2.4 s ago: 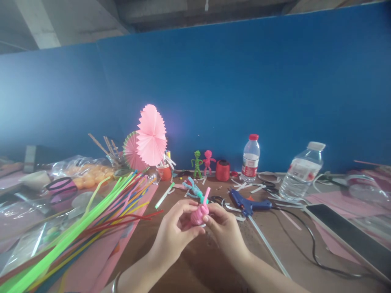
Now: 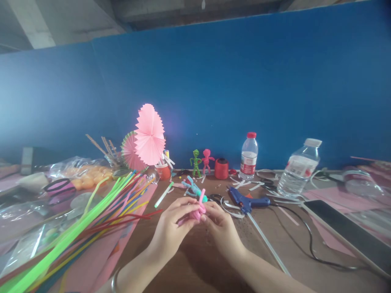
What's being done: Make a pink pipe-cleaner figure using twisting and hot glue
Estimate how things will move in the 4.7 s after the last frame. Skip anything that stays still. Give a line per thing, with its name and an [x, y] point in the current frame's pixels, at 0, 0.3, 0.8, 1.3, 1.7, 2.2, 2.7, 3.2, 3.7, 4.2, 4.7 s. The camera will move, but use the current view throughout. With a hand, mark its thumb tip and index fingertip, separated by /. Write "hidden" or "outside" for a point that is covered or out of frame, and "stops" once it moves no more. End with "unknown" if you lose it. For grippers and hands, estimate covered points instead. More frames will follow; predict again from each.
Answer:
left hand: [196, 219]/[203, 210] [197, 218]/[202, 212] [198, 219]/[201, 213] [198, 217]/[196, 207] [199, 213]/[196, 207] [198, 212]/[193, 206] [194, 220]/[194, 217] [192, 219]/[197, 212] [192, 219]/[198, 209] stops
right hand: [200, 214]/[193, 209] [201, 214]/[199, 205] [202, 212]/[200, 208] [200, 214]/[202, 208] [199, 215]/[199, 208] [199, 215]/[197, 209] [201, 218]/[199, 208] [204, 218]/[198, 219] [201, 218]/[197, 212] [200, 220]/[198, 215] [200, 222]/[198, 221]

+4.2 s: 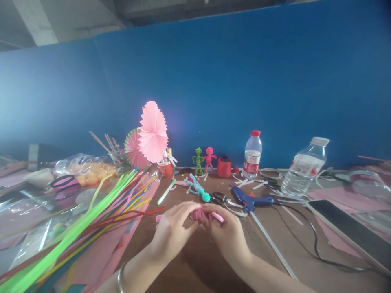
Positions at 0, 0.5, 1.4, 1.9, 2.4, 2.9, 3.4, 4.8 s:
left hand: [194, 217]/[201, 209] [195, 218]/[201, 207] [200, 219]/[201, 210] [202, 218]/[201, 212] [202, 218]/[201, 212] [203, 222]/[200, 211] [201, 214]/[202, 213] [199, 211]/[198, 208]
right hand: [203, 217]/[201, 212] [204, 220]/[201, 219] [205, 219]/[203, 219] [205, 220]/[203, 218] [205, 220]/[203, 218] [205, 222]/[202, 221] [206, 220]/[202, 219] [206, 215]/[201, 210]

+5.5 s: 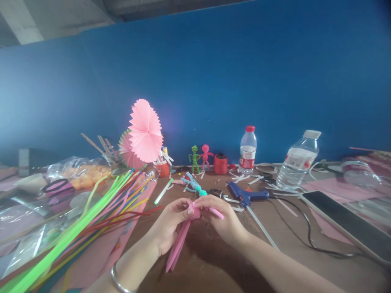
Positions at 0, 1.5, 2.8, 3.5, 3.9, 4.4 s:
left hand: [196, 211]/[194, 208] [192, 214]/[200, 209] [198, 216]/[200, 214] [195, 216]/[199, 216] [195, 217]/[199, 219] [194, 219]/[194, 223]
right hand: [201, 210]/[194, 209] [201, 208]/[196, 200] [200, 214]/[196, 200] [200, 214]/[196, 201] [200, 216]/[195, 203] [198, 216]/[194, 204]

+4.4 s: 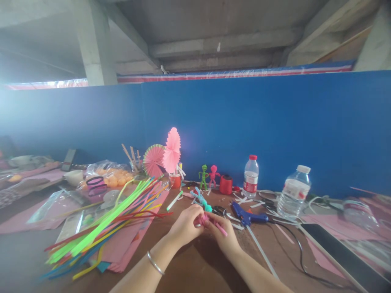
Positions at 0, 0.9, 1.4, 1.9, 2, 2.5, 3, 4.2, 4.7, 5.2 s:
left hand: [203, 223]/[202, 224] [206, 217]/[203, 214] [205, 220]/[204, 214] [207, 219]/[207, 213] [207, 219]/[208, 213] [206, 215]/[207, 213] [206, 214]/[207, 221] [206, 212]/[208, 215] [209, 221]/[211, 214] [208, 219]/[209, 207]
right hand: [206, 220]/[203, 212] [209, 217]/[207, 208] [209, 219]/[207, 209] [209, 219]/[207, 212] [209, 219]/[207, 212] [208, 220]/[205, 212] [208, 221]/[206, 213] [213, 212]/[211, 215] [212, 209]/[212, 211] [211, 212]/[211, 212]

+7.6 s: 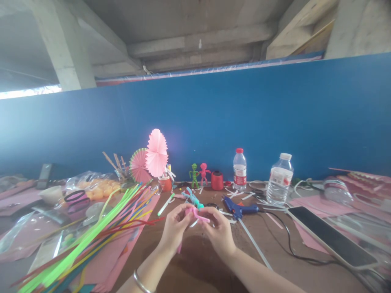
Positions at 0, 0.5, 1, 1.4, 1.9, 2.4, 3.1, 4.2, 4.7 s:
left hand: [194, 212]/[194, 209] [194, 218]/[196, 213] [196, 220]/[198, 215] [193, 219]/[198, 215] [193, 220]/[199, 214] [194, 218]/[196, 209] [191, 220]/[196, 210] [192, 219]/[197, 216] [194, 218]/[196, 217]
right hand: [201, 219]/[201, 214] [200, 217]/[199, 217] [199, 214]/[202, 218] [199, 214]/[202, 216] [198, 215]/[198, 215] [194, 218]/[192, 213] [193, 219]/[193, 211] [201, 217]/[196, 212] [201, 219]/[196, 213]

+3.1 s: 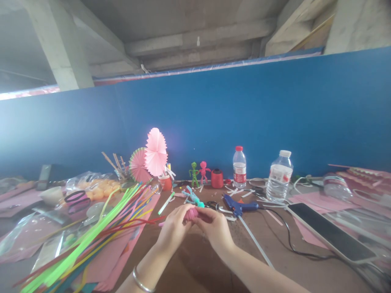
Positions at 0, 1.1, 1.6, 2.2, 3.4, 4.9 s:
left hand: [191, 218]/[196, 208] [191, 217]/[196, 215] [194, 216]/[196, 215] [194, 215]/[196, 217] [192, 220]/[197, 219] [200, 218]/[197, 206]
right hand: [193, 217]/[193, 209] [201, 215]/[195, 210] [201, 217]/[195, 211] [201, 215]/[198, 207] [201, 218]/[196, 212] [203, 214]/[197, 212]

